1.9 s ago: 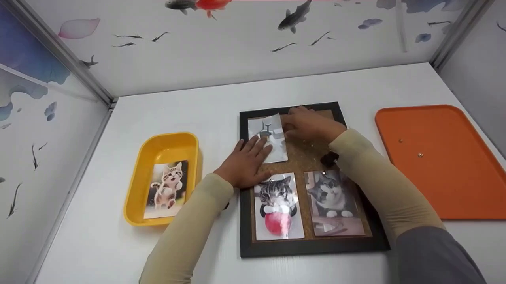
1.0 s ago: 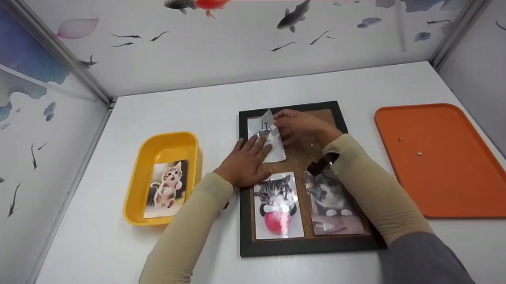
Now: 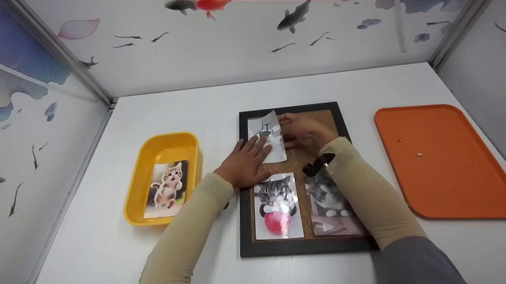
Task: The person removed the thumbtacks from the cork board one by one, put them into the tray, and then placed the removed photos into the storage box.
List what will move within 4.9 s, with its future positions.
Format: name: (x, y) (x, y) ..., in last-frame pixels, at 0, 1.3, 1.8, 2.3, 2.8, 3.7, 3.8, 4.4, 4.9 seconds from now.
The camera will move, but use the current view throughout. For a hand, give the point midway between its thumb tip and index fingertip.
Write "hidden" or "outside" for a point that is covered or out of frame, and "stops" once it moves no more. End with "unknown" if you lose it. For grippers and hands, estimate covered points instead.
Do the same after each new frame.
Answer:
left hand: (275, 158) (267, 145) (228, 146) (183, 169) (156, 190) (160, 195) stops

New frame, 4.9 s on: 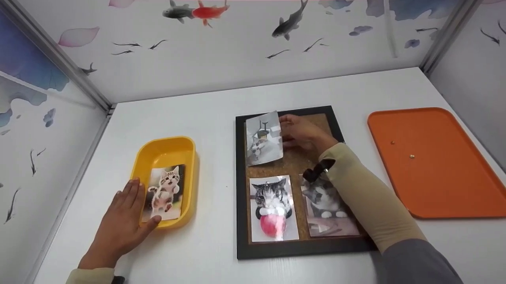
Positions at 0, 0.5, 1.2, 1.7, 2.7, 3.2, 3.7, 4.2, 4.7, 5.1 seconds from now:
pale photo of a grey-and-white cat with a chair: (264, 140) (262, 135) (255, 130) (248, 133) (219, 138) (199, 144) (185, 155) (176, 166) (170, 170) (163, 173)
right hand: (280, 128) (279, 125) (273, 120) (266, 121) (237, 124) (217, 130) (202, 140) (193, 149) (187, 154) (179, 158)

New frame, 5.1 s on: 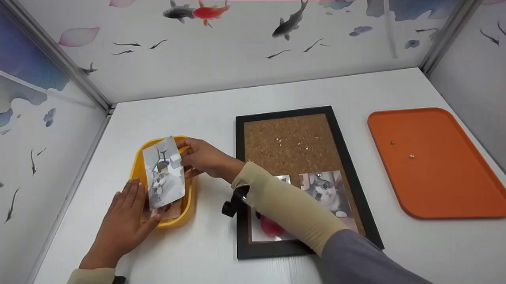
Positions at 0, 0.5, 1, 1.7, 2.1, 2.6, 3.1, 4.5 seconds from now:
pale photo of a grey-and-white cat with a chair: (164, 173) (159, 178) (159, 180) (154, 184) (156, 187) (158, 193) (158, 194) (164, 193)
right hand: (180, 158) (176, 163) (175, 166) (170, 172) (168, 176) (164, 178) (161, 181) (178, 175)

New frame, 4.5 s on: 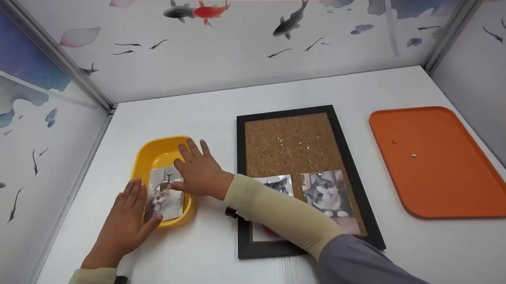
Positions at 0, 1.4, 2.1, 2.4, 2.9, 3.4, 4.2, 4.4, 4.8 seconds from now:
left hand: (159, 200) (159, 200) (159, 200) (159, 200) (160, 200) (159, 200) (161, 190) (190, 184) (253, 193)
right hand: (179, 175) (243, 147) (290, 149) (304, 152) (318, 168) (319, 181) stops

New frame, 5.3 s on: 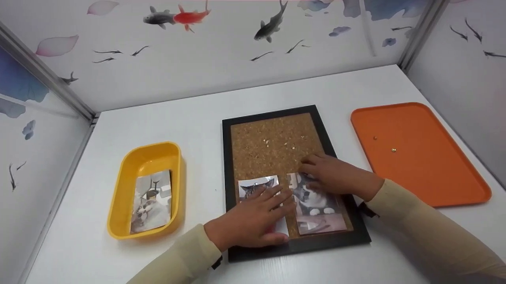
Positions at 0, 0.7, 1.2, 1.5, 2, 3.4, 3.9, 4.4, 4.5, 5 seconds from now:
left hand: (296, 221) (305, 235) (305, 236) unknown

